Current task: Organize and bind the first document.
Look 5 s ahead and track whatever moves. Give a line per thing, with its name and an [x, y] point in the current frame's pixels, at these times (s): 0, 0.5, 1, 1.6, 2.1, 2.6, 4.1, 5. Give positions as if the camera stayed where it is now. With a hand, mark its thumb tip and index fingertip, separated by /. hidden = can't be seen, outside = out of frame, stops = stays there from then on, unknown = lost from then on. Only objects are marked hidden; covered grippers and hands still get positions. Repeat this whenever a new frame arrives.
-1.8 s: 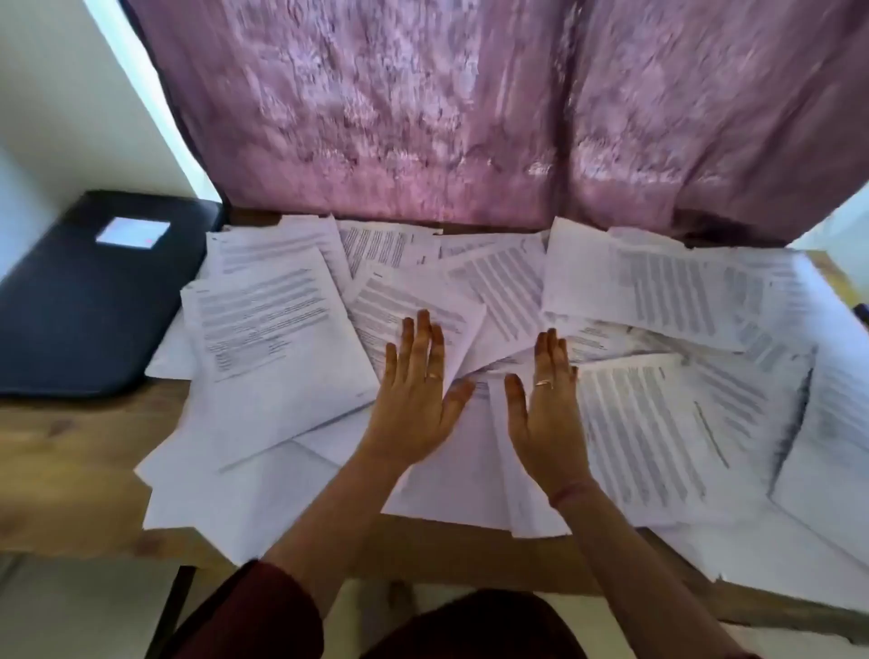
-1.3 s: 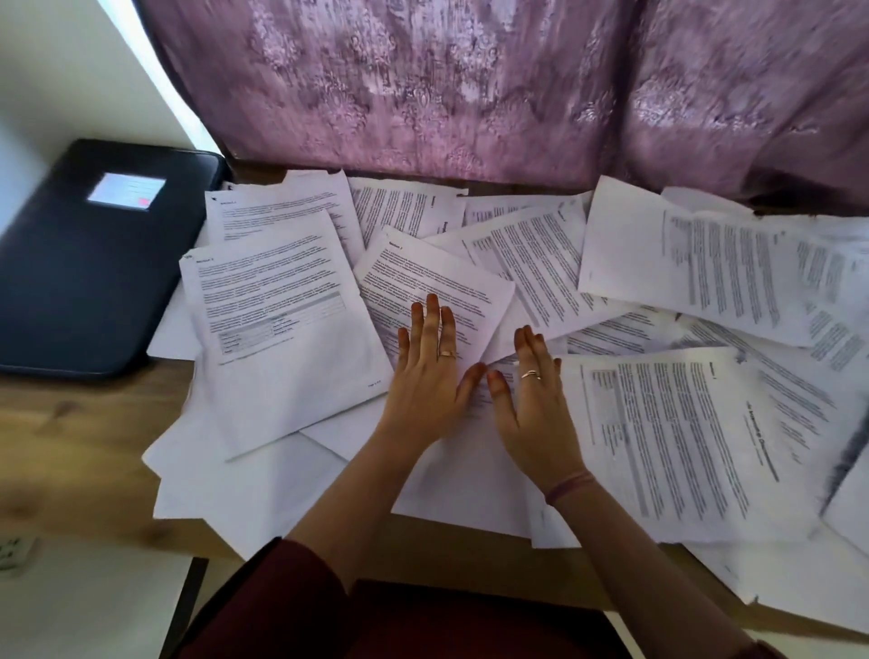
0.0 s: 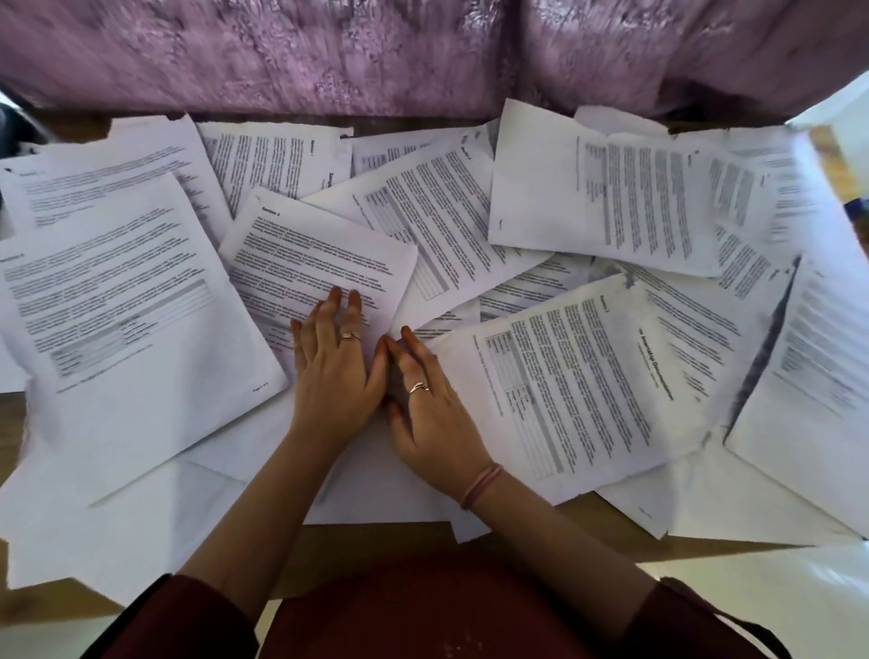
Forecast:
Internship Documentation title page: [557, 401] [541, 414] [521, 405] [489, 353] [482, 390] [472, 379] [491, 356] [517, 347]
printed sheet: [428, 224] [428, 224] [428, 224] [428, 224] [428, 224] [428, 224] [446, 161] [427, 10]
left hand: [381, 339]/[349, 289] [561, 314]/[532, 264] [540, 314]/[538, 315] [432, 298]/[447, 289] [426, 292]/[438, 302] [412, 283]/[427, 292] [411, 117]/[407, 111] outside
right hand: [387, 398]/[390, 337] [549, 385]/[556, 351] [575, 372]/[579, 341] [594, 318]/[639, 287] [553, 313]/[542, 310] [553, 266]/[582, 225] [514, 205]/[510, 198] [559, 107]/[553, 95]

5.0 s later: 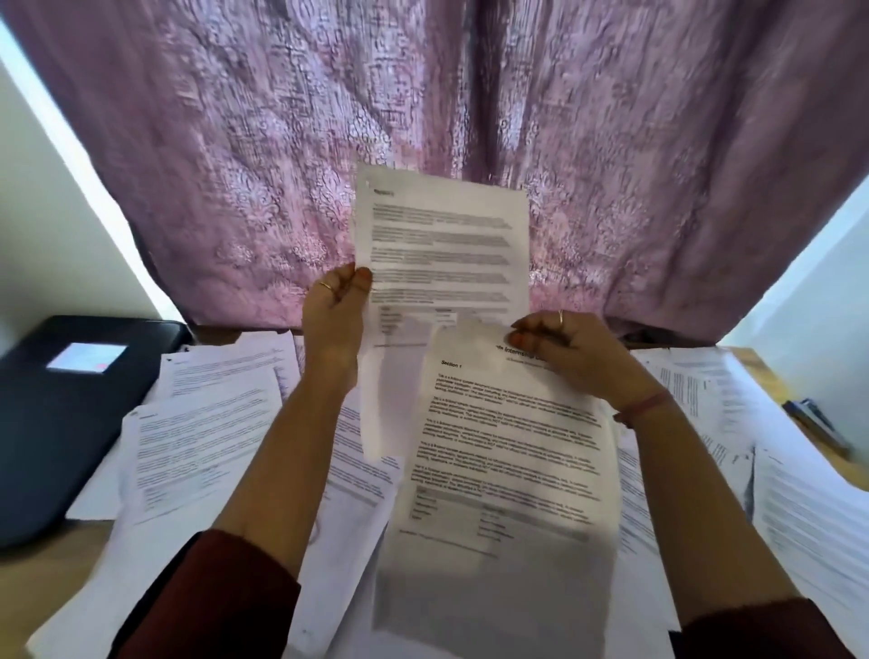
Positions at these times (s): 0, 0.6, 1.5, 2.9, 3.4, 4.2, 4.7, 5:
Internship Documentation title page: [502, 496] [474, 549] [473, 571] [516, 538] [513, 524] [520, 520] [486, 527] [472, 540]
printed sheet: [441, 292] [405, 405] hidden hidden hidden hidden hidden hidden
printed sheet: hidden hidden [455, 406] [473, 393] [457, 329] [435, 283] [393, 443] [385, 492]
left hand: [366, 275]/[375, 269] [394, 464]/[408, 463] [412, 486]/[423, 492] [453, 393]/[445, 393] [393, 323]/[394, 321] [342, 276]/[352, 271] [390, 404]/[400, 407] [386, 439]/[402, 444]
right hand: [508, 340]/[503, 334] [476, 411]/[476, 412] [464, 440]/[461, 427] [497, 426]/[491, 418] [502, 406]/[496, 392] [494, 374]/[487, 358] [465, 386]/[463, 375] [442, 412]/[447, 405]

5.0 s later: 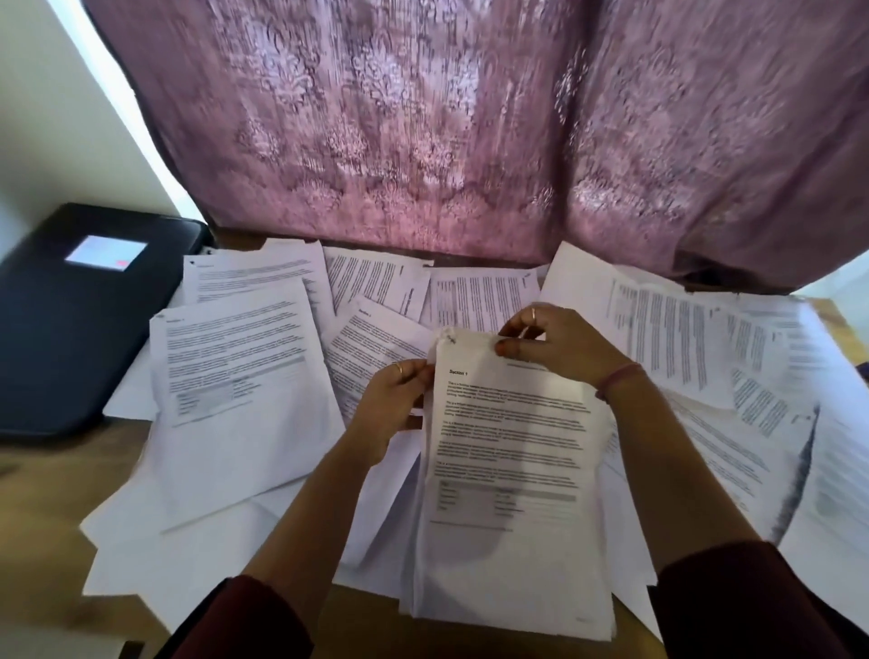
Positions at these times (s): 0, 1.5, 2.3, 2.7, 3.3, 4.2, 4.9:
Internship Documentation title page: [516, 478] [444, 480] [344, 447] [333, 429] [315, 405] [302, 374] [314, 397]
printed sheet: [244, 394] [244, 394] [226, 381] [249, 355] [223, 384] stops
printed sheet with logo on reverse: [255, 272] [255, 272] [255, 272] [255, 272] [254, 284] [267, 288] [271, 284]
left hand: [428, 368]/[444, 374] [388, 355]/[387, 353] [289, 365]/[254, 333] [323, 378]/[294, 326] [219, 335]/[198, 318] [227, 326]/[240, 325] [223, 327]/[233, 300]
right hand: [493, 346]/[498, 337] [422, 345]/[409, 333] [343, 349]/[335, 341] [309, 346]/[306, 344] [296, 342]/[293, 341] [274, 350]/[275, 349] [285, 359]/[282, 353]

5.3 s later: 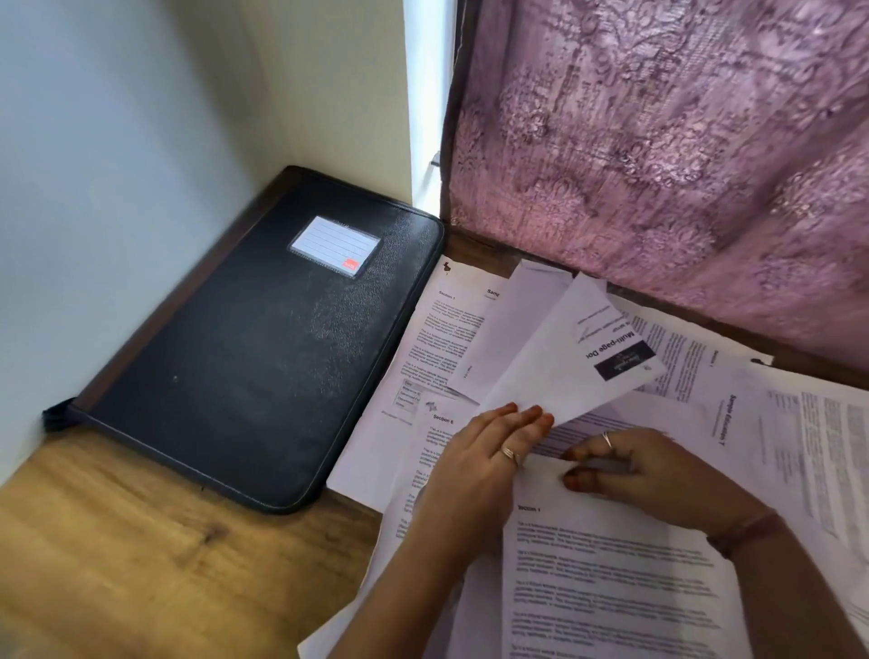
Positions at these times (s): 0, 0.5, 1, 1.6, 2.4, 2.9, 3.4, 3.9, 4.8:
Internship Documentation title page: [618, 591] [621, 602] outside outside outside outside outside outside outside
printed sheet: [611, 421] [611, 421] [611, 421] [611, 421] [611, 421] [611, 421] [611, 421] [611, 421] outside
printed sheet with logo on reverse: [557, 360] [569, 359] [521, 327] stops
printed sheet: [421, 462] [421, 462] [421, 462] outside outside outside outside [375, 650] [347, 546]
left hand: [530, 466]/[542, 415] [530, 476]/[559, 426] [447, 431]/[437, 375] [411, 616]/[363, 548] outside/[277, 629] [403, 550]/[382, 522] [334, 488]/[321, 490] [333, 486]/[319, 492] [620, 486]/[584, 414]
right hand: [564, 482]/[556, 466] [572, 486]/[555, 469] [583, 503]/[565, 474] [642, 554]/[627, 514] [636, 599]/[628, 575] [575, 574]/[568, 548] [565, 543]/[547, 510] [551, 515]/[536, 489] [765, 579]/[745, 536]

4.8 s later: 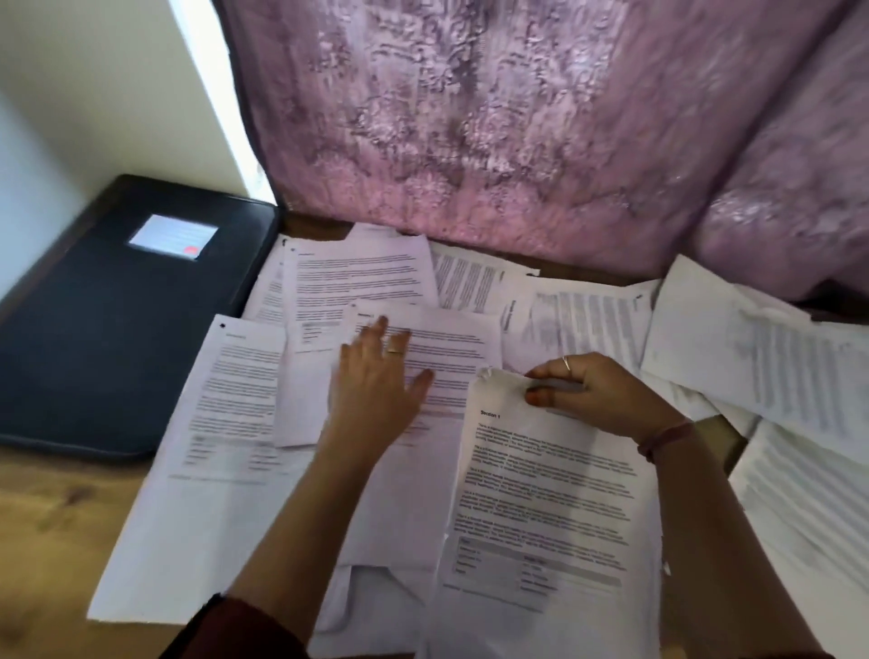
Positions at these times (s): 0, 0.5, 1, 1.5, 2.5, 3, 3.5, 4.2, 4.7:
Internship Documentation title page: [550, 530] [629, 522] [636, 515] [634, 514] [687, 563] [763, 577] [804, 612] [825, 620] [778, 605]
printed sheet: [414, 428] [414, 420] [388, 421] [325, 415] stops
printed sheet: hidden [525, 482] [525, 482] [525, 482] [519, 437] [553, 445] stops
printed sheet: hidden hidden hidden hidden [616, 486] [616, 486] [629, 498] [645, 498] [621, 508]
left hand: [432, 365]/[404, 323] [559, 382]/[531, 333] [470, 346]/[451, 306] [413, 348]/[415, 321] [621, 377]/[576, 369] [699, 515]/[694, 515] [714, 566]/[685, 477] [715, 559]/[700, 476] [644, 471]/[608, 436]
right hand: [525, 397]/[518, 377] [612, 396]/[602, 377] [610, 394]/[604, 378] [603, 393]/[599, 375] [662, 425]/[650, 406] [729, 436]/[726, 421] [769, 460]/[758, 436] [788, 465]/[768, 442] [750, 439]/[738, 424]

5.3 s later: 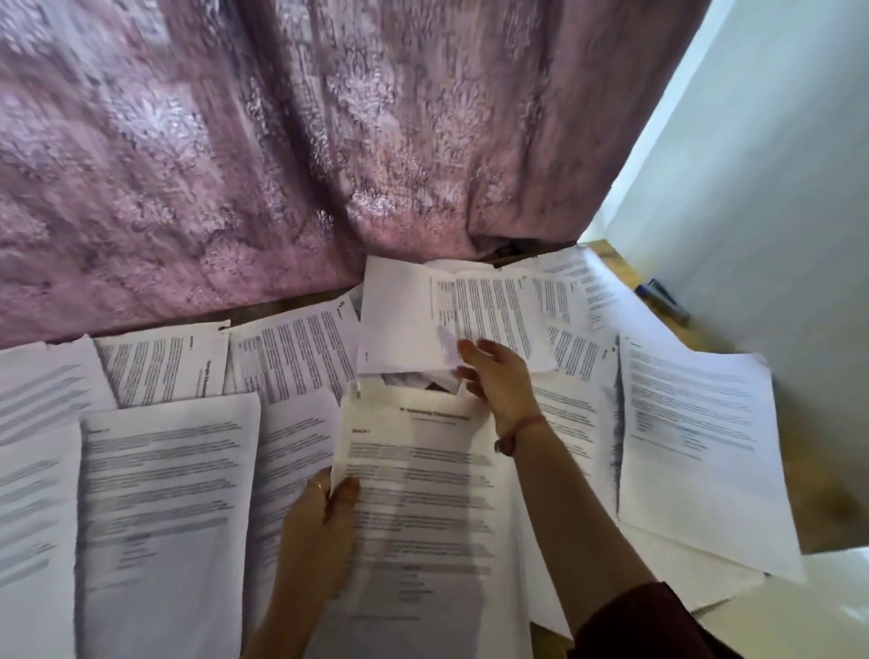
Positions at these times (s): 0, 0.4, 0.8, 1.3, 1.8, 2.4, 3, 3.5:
Internship Documentation title page: [424, 530] [410, 507] [457, 460] [499, 443] [514, 439] [513, 444] [501, 466] [513, 491]
printed sheet: [455, 319] [453, 321] [449, 321] [492, 329] [505, 363] [527, 383] hidden hidden
left hand: [350, 475]/[356, 470] [337, 470]/[331, 451] [394, 434]/[387, 418] [432, 418]/[429, 397] [452, 409]/[456, 392] [448, 410]/[442, 404] [437, 419]/[434, 407] [434, 432]/[435, 411]
right hand: [459, 347]/[464, 344] [505, 345]/[493, 375] [540, 339]/[554, 369] [593, 337]/[587, 322] [553, 352]/[541, 339] [546, 372]/[532, 355] [594, 364]/[569, 377] [560, 450]/[547, 434]

